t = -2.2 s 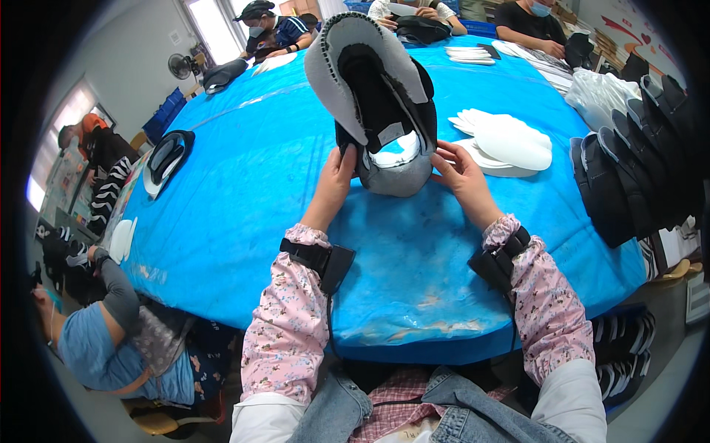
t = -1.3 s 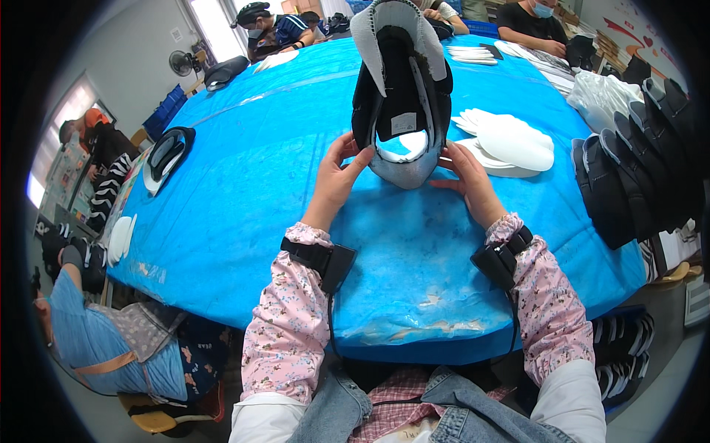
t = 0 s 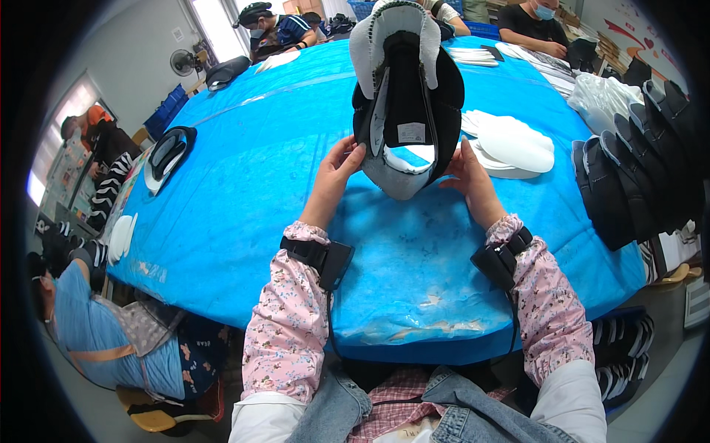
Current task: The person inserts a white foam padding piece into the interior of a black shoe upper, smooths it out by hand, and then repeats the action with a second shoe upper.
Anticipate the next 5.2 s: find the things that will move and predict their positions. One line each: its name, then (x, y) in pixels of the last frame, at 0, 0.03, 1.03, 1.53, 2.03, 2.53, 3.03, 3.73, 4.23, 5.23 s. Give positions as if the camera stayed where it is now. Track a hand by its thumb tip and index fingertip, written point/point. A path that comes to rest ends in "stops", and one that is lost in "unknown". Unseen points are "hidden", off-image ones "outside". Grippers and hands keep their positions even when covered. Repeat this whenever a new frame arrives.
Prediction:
black shoe upper with grey lining: (406, 102) (407, 102) (402, 104) (407, 106) (388, 109) (407, 104) (406, 107) (401, 109) (441, 130) (403, 123)
left hand: (361, 147)/(361, 136) (361, 147)/(361, 136) (359, 146)/(359, 135) (361, 147)/(362, 137) (358, 149)/(362, 141) (359, 143)/(361, 133) (371, 145)/(365, 126) (361, 136)/(366, 124) (392, 156)/(373, 106) (376, 152)/(369, 122)
right hand: (465, 141)/(441, 156) (463, 141)/(443, 157) (462, 142)/(447, 151) (446, 153)/(449, 171) (430, 176)/(424, 180) (456, 150)/(441, 148) (431, 171)/(445, 143) (439, 165)/(442, 131) (447, 166)/(442, 162) (448, 155)/(442, 138)

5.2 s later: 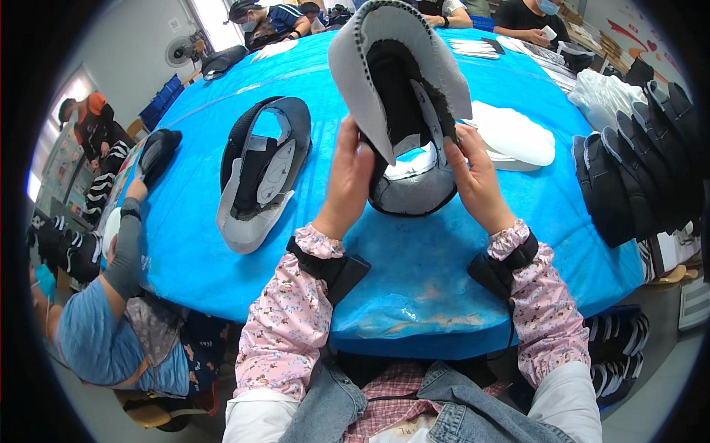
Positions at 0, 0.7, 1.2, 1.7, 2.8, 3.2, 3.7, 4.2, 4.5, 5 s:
black shoe upper with grey lining: (402, 111) (407, 114) (365, 115) stops
white foam padding piece: (505, 162) (505, 162) (505, 162) (505, 162) (505, 162) (505, 162) (505, 162) (478, 149) (447, 130) (476, 129)
left hand: (373, 140)/(366, 109) (369, 145)/(365, 130) (353, 133)/(355, 125) (356, 135)/(358, 124) (355, 135)/(354, 121) (356, 135)/(355, 120) (356, 135)/(355, 120) (356, 136)/(355, 121) (357, 136)/(356, 123) (348, 128)/(301, 94)
right hand: (448, 146)/(442, 128) (470, 135)/(458, 139) (457, 167)/(461, 146) (458, 166)/(461, 146) (455, 171)/(458, 149) (450, 173)/(454, 150) (449, 174)/(453, 151) (454, 163)/(455, 142) (467, 153)/(466, 141) (529, 116)/(516, 130)

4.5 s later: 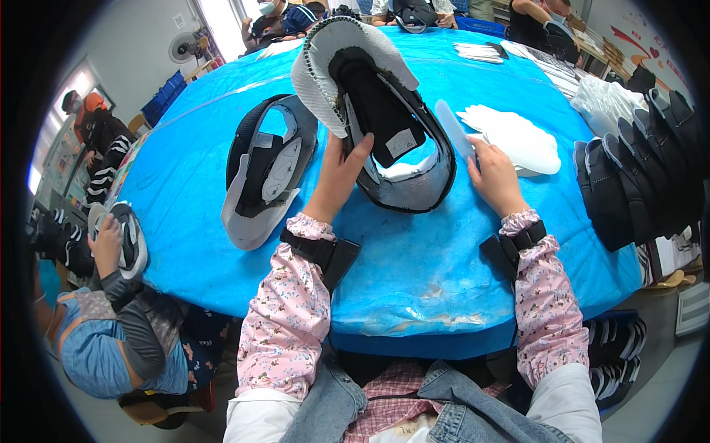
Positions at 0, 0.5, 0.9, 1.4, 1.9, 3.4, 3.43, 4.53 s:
black shoe upper with grey lining: (375, 114) (376, 112) (378, 115) (371, 122) (397, 152) (424, 186) (424, 186) (450, 197)
white foam padding piece: (458, 133) (487, 131) (471, 140) (474, 139) (454, 97) hidden hidden hidden
left hand: (365, 135)/(364, 123) (357, 127)/(312, 92) (361, 134)/(342, 104) (346, 126)/(349, 119) (364, 145)/(372, 128) (413, 192)/(423, 185) (415, 194)/(425, 187) (421, 195)/(428, 180)
right hand: (470, 156)/(470, 143) (532, 121)/(520, 134) (497, 133)/(488, 138) (494, 142)/(485, 142) (456, 170)/(449, 145) (514, 126)/(496, 107) (515, 125)/(497, 107) (522, 116)/(499, 132)

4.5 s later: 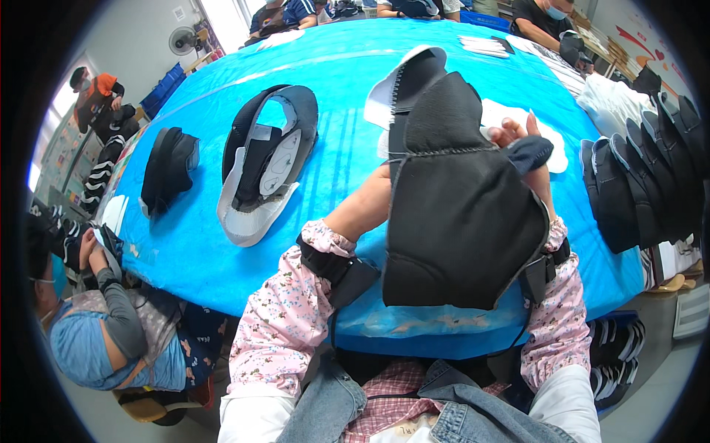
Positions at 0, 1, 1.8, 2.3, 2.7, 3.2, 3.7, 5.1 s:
black shoe upper with grey lining: (457, 194) (474, 218) (371, 117) (357, 115) (358, 107) (386, 99) (403, 92) (455, 87)
white foam padding piece: hidden hidden (500, 144) (489, 151) (486, 148) (521, 97) (446, 229) (424, 172)
left hand: (429, 191)/(435, 175) (443, 205)/(454, 189) (347, 114)/(348, 108) (336, 121)/(332, 104) (344, 118)/(316, 95) (364, 125)/(341, 86) (376, 129)/(398, 104) (404, 151)/(423, 108)
right hand: (533, 112)/(509, 128) (508, 146)/(485, 158) (542, 132)/(538, 129) (511, 146)/(527, 144) (503, 135)/(498, 140) (561, 126)/(547, 120) (473, 175)/(428, 170) (472, 117)/(457, 137)

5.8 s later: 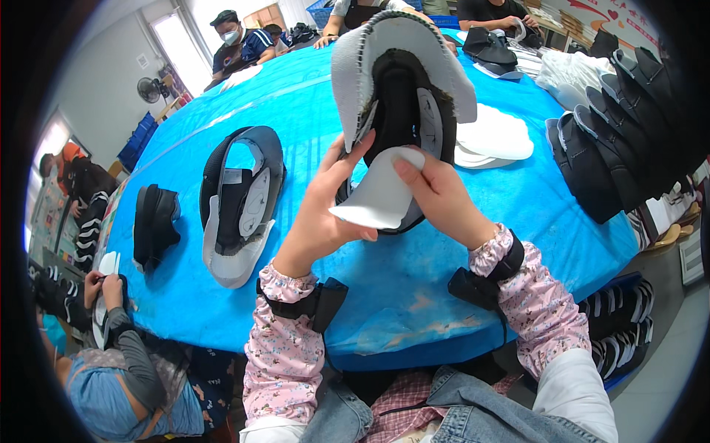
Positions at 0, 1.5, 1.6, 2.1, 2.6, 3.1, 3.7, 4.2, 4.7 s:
black shoe upper with grey lining: (402, 111) (438, 125) (432, 122) (423, 122) (424, 121) (422, 124) stops
white foam padding piece: (380, 194) (396, 196) (393, 195) (395, 185) (405, 182) (398, 186) (388, 185) (389, 189) (385, 192)
left hand: (393, 234)/(376, 137) (401, 197)/(392, 171) (397, 198)/(394, 174) (395, 187)/(387, 169) (399, 185)/(399, 167) (395, 185)/(391, 169) (386, 185)/(380, 171) (383, 191)/(382, 173) (378, 185)/(379, 173)
right hand: (402, 163)/(394, 157) (418, 176)/(422, 189) (423, 169)/(425, 188) (414, 180)/(428, 188) (424, 168)/(432, 185) (416, 180)/(433, 191) (406, 185)/(425, 186) (400, 191)/(427, 194) (402, 184)/(412, 195)

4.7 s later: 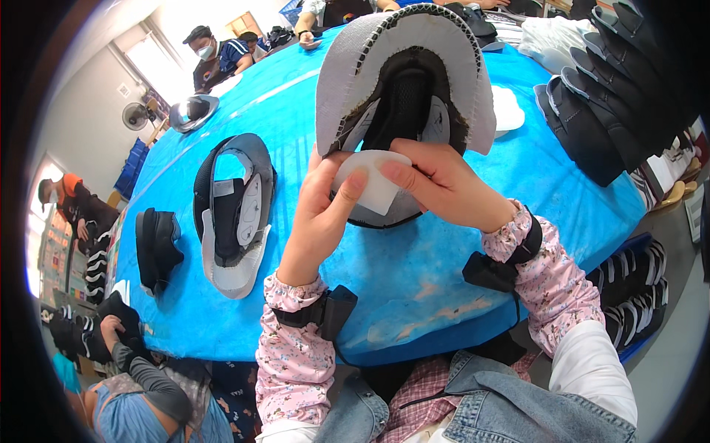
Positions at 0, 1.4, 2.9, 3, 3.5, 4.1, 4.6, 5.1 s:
black shoe upper with grey lining: (402, 109) (435, 135) (453, 145) (433, 137) (373, 111) (380, 134) (383, 111) (369, 111)
white foam padding piece: (373, 181) (395, 156) (367, 229) (364, 230) (390, 160) (388, 193) (382, 192) hidden
left hand: (364, 174)/(366, 162) (207, 221)/(189, 213) (390, 175)/(406, 116) (382, 166)/(389, 116) (359, 175)/(348, 158) (355, 191)/(335, 154) (360, 188)/(346, 151) (345, 149)/(333, 138)
right hand: (388, 170)/(401, 180) (410, 142)/(428, 154) (373, 226)/(394, 223) (372, 225)/(396, 223) (405, 148)/(426, 165) (393, 187)/(410, 195) (391, 176)/(405, 189) unknown

